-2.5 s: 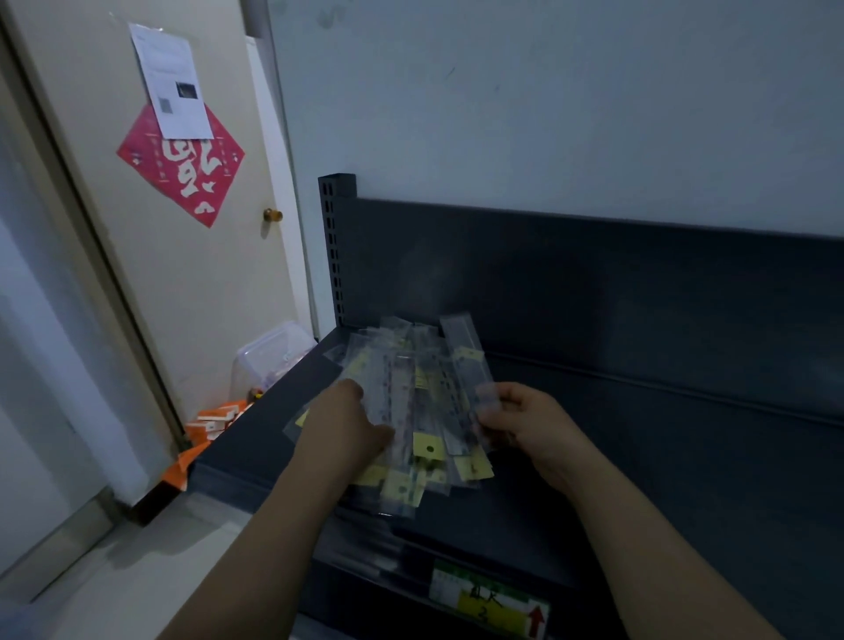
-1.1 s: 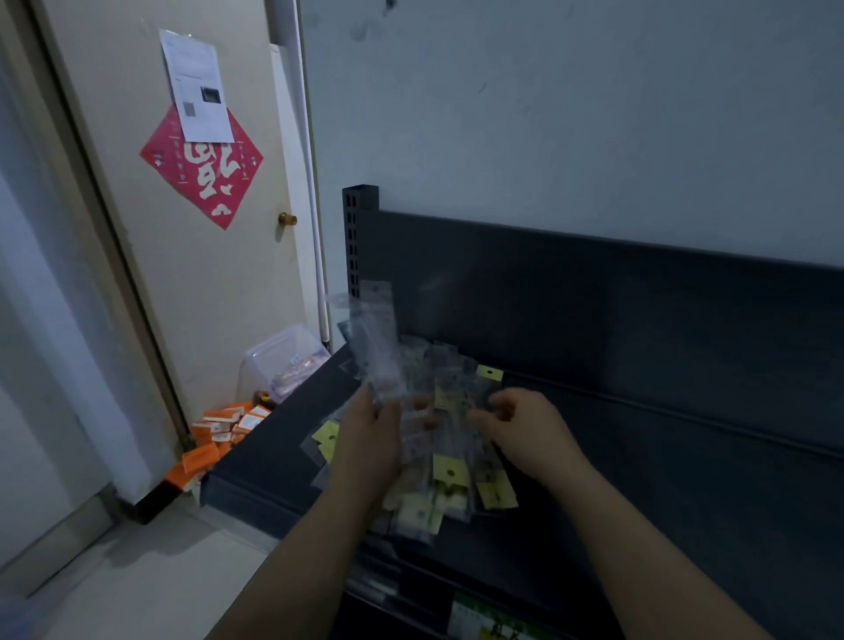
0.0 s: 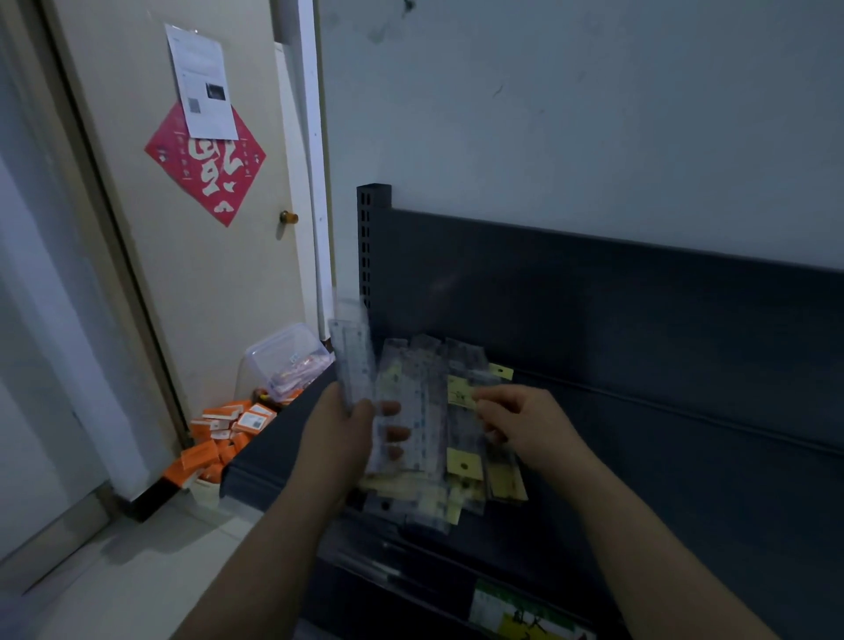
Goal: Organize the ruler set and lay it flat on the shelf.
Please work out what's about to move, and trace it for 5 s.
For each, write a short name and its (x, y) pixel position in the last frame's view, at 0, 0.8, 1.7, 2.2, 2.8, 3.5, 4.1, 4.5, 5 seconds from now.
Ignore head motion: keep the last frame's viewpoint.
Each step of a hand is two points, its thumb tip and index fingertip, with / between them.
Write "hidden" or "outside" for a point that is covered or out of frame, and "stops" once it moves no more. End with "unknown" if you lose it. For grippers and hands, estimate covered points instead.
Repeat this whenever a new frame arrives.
bunch of clear packaged rulers: (359, 376) (364, 376) (422, 398) (350, 365) (364, 350) (376, 366) (456, 347) (584, 407) (663, 470)
left hand: (368, 400)/(376, 384) (389, 422)/(371, 404) (436, 439)/(433, 419) (374, 411)/(363, 408) (385, 395)/(370, 388) (389, 386)/(399, 389) (474, 373)/(483, 374) (550, 371)/(500, 342) (635, 459)/(626, 420)
right hand: (481, 396)/(470, 392) (440, 405)/(431, 399) (459, 375)/(454, 344) (442, 407)/(422, 410) (442, 413)/(413, 408) (487, 368)/(491, 360) (484, 402)/(473, 389) (654, 446)/(640, 413) (734, 497)/(706, 461)

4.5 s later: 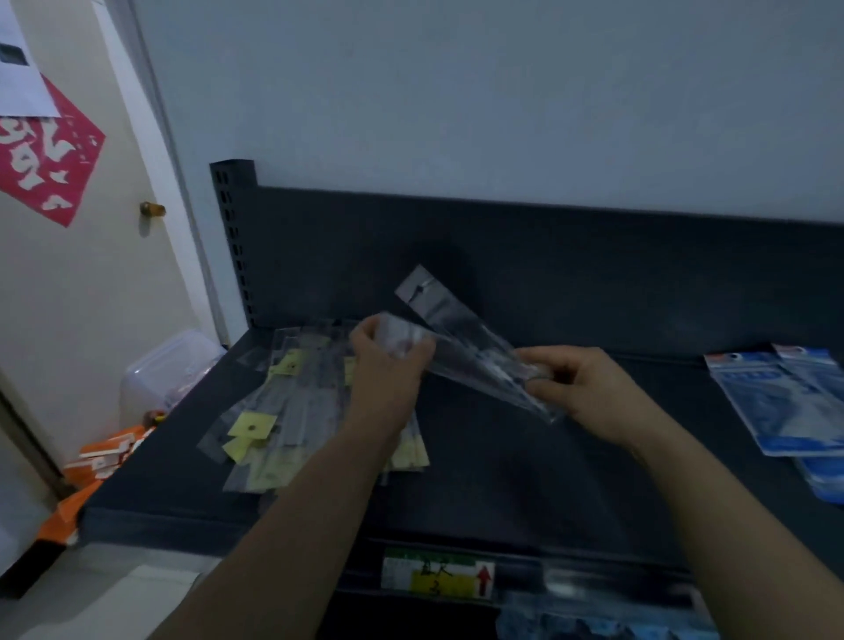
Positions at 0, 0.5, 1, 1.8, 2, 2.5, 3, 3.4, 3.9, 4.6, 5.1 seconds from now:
bunch of clear packaged rulers: (468, 363) (541, 405) (606, 375) (605, 380) (602, 380) (604, 381) (621, 381) stops
pile of yellow-tagged packaged rulers: (310, 416) (310, 416) (310, 416) (310, 416) (310, 416) (310, 416) (310, 416) (310, 416) (328, 421) (309, 422) (312, 416)
left hand: (431, 335)/(384, 315) (518, 401)/(509, 368) (577, 364)/(570, 358) (605, 382)/(586, 350) (606, 395)/(585, 359) (602, 401)/(578, 367) (540, 360)/(517, 347) (339, 393)/(294, 372) (302, 405)/(278, 406) (250, 395)/(254, 396) (254, 386)/(259, 396)
right hand: (526, 386)/(508, 359) (596, 415)/(573, 390) (672, 382)/(648, 368) (656, 399)/(642, 359) (659, 408)/(645, 365) (667, 419)/(652, 375) (582, 385)/(565, 352) (417, 378)/(401, 364) (312, 412)/(331, 378) (285, 398)/(314, 403) (281, 395)/(282, 397)

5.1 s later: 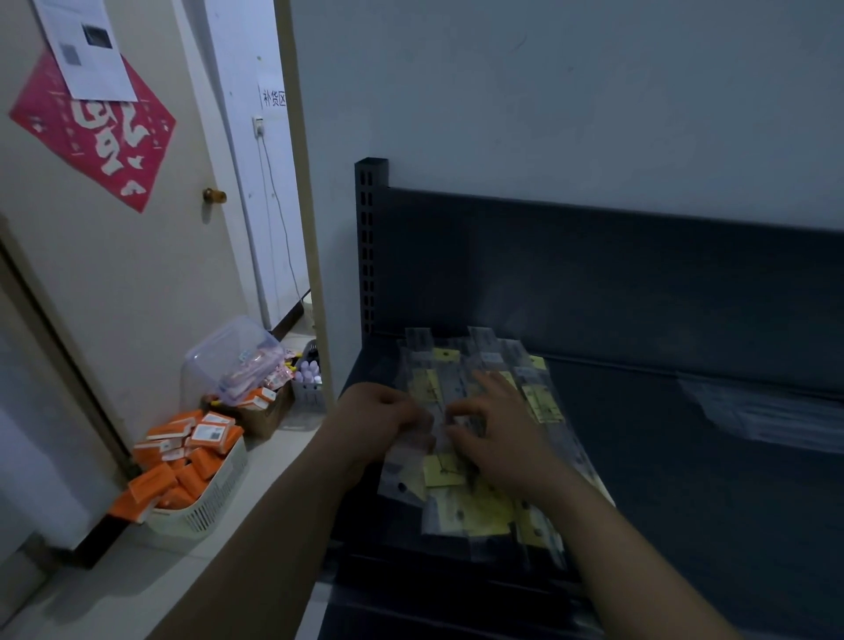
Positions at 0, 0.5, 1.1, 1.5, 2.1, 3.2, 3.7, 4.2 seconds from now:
bunch of clear packaged rulers: (411, 429) (420, 390) (439, 442) (425, 349) (384, 417) (455, 385) (509, 397) (517, 403)
pile of yellow-tagged packaged rulers: (475, 442) (481, 449) (497, 455) (497, 455) (470, 444) (511, 450) stops
left hand: (423, 409)/(429, 421) (426, 368)/(446, 390) (466, 412)/(478, 432) (443, 358)/(448, 358) (387, 396)/(409, 411) (477, 358)/(495, 391) (520, 362)/(539, 368) (540, 402)/(549, 425)
right hand: (446, 419)/(440, 419) (450, 399)/(449, 417) (505, 355)/(497, 374) (503, 389)/(495, 395) (465, 437)/(508, 449) (551, 456)/(581, 458) (587, 409)/(574, 391) (602, 380)/(585, 337)

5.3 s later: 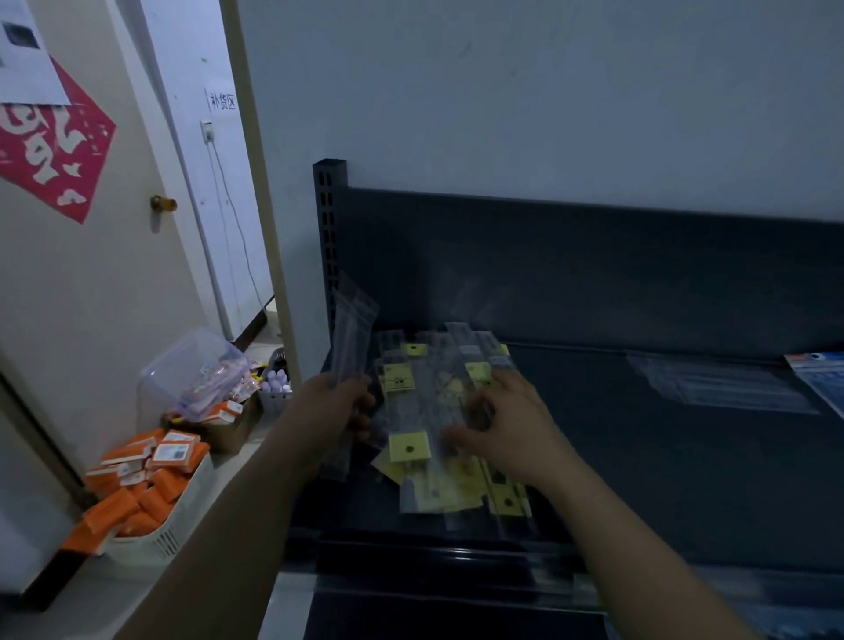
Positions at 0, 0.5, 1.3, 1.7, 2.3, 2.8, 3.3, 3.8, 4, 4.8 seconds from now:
bunch of clear packaged rulers: (347, 380) (341, 380) (378, 376) (380, 371) (378, 377) (441, 364) (457, 334) (466, 364) (535, 379) (716, 400)
pile of yellow-tagged packaged rulers: (442, 425) (441, 426) (458, 424) (463, 428) (464, 427) (472, 424) stops
left hand: (367, 385)/(374, 385) (359, 370)/(365, 379) (394, 386)/(420, 382) (395, 363)/(416, 373) (395, 364)/(418, 372) (452, 369)/(475, 375) (480, 351)/(504, 353) (423, 308)/(451, 309) (496, 339)/(505, 346) (719, 385)/(704, 367)
right hand: (441, 431)/(466, 421) (476, 384)/(483, 413) (491, 412)/(482, 383) (506, 407)/(507, 384) (508, 422)/(539, 434) (521, 376)/(509, 401) (484, 413)/(479, 413) (534, 425)/(520, 388) (607, 427)/(594, 397) (823, 404)/(802, 389)

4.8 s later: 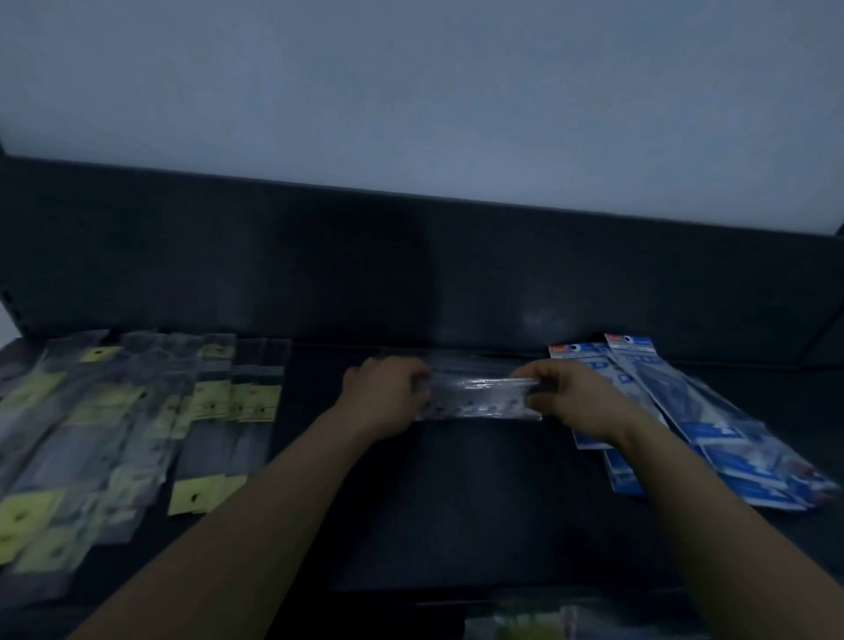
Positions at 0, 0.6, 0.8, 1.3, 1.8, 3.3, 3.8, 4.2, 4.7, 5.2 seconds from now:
bunch of clear packaged rulers: (468, 397) (459, 415) (460, 427) (462, 432) (482, 432) stops
bunch of clear packaged rulers: hidden hidden hidden hidden hidden (77, 355) (63, 375) outside outside outside
pile of yellow-tagged packaged rulers: (125, 442) (125, 442) (125, 442) (125, 442) (125, 442) (107, 460) (58, 465) outside outside outside
left hand: (429, 384)/(431, 364) (450, 437)/(433, 385) (445, 447)/(430, 393) (433, 440)/(425, 399) (222, 414)/(225, 398) (89, 356)/(77, 380) (72, 366)/(68, 383) outside outside outside
right hand: (529, 400)/(508, 386) (509, 439)/(498, 385) (512, 466)/(506, 403) (517, 461)/(521, 395) (377, 441)/(375, 389) (157, 422)/(168, 438) (95, 388)/(74, 413) (50, 482)/(87, 481) (79, 416)/(67, 444) (17, 390)/outside

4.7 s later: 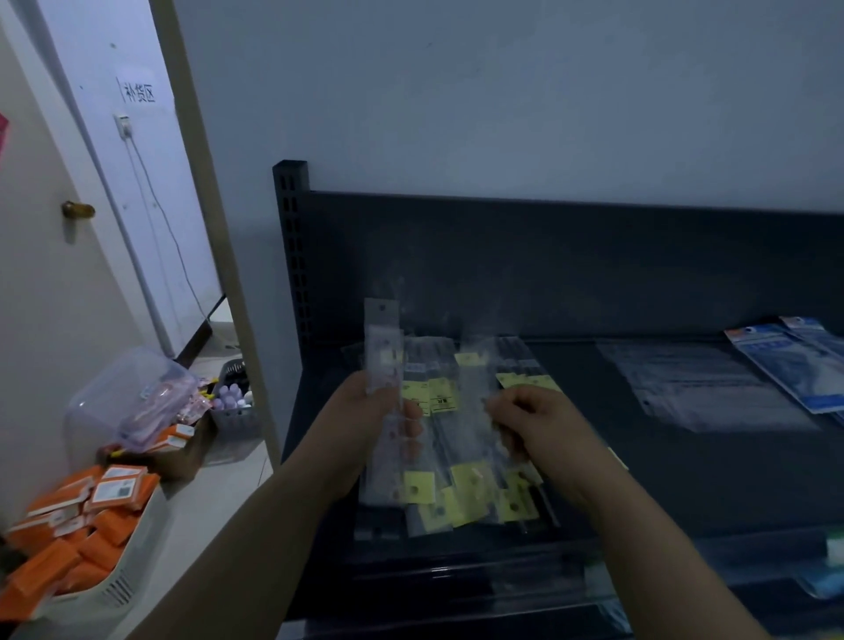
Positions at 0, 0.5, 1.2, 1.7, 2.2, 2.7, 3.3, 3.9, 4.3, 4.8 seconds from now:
bunch of clear packaged rulers: (384, 402) (412, 401) (329, 429) (323, 426) (338, 424) (352, 423) (331, 431) (341, 433) (328, 407) (349, 392)
pile of yellow-tagged packaged rulers: (455, 429) (455, 429) (452, 428) (452, 426) (451, 426) (451, 426) (443, 423) (433, 430) (434, 436) (434, 436)
left hand: (402, 390)/(416, 396) (447, 393)/(456, 400) (342, 403)/(358, 410) (329, 380)/(355, 392) (357, 383)/(376, 388) (388, 420)/(395, 410) (359, 406)/(361, 398) (366, 403)/(369, 398) (344, 353)/(361, 380) (379, 361)/(387, 375)
right hand: (488, 402)/(489, 424) (455, 383)/(454, 395) (466, 420)/(454, 411) (376, 411)/(427, 425) (385, 360)/(385, 370) (388, 342)/(399, 319) (395, 406)/(418, 397) (405, 392)/(415, 403) (449, 365)/(438, 377) (472, 348)/(500, 330)

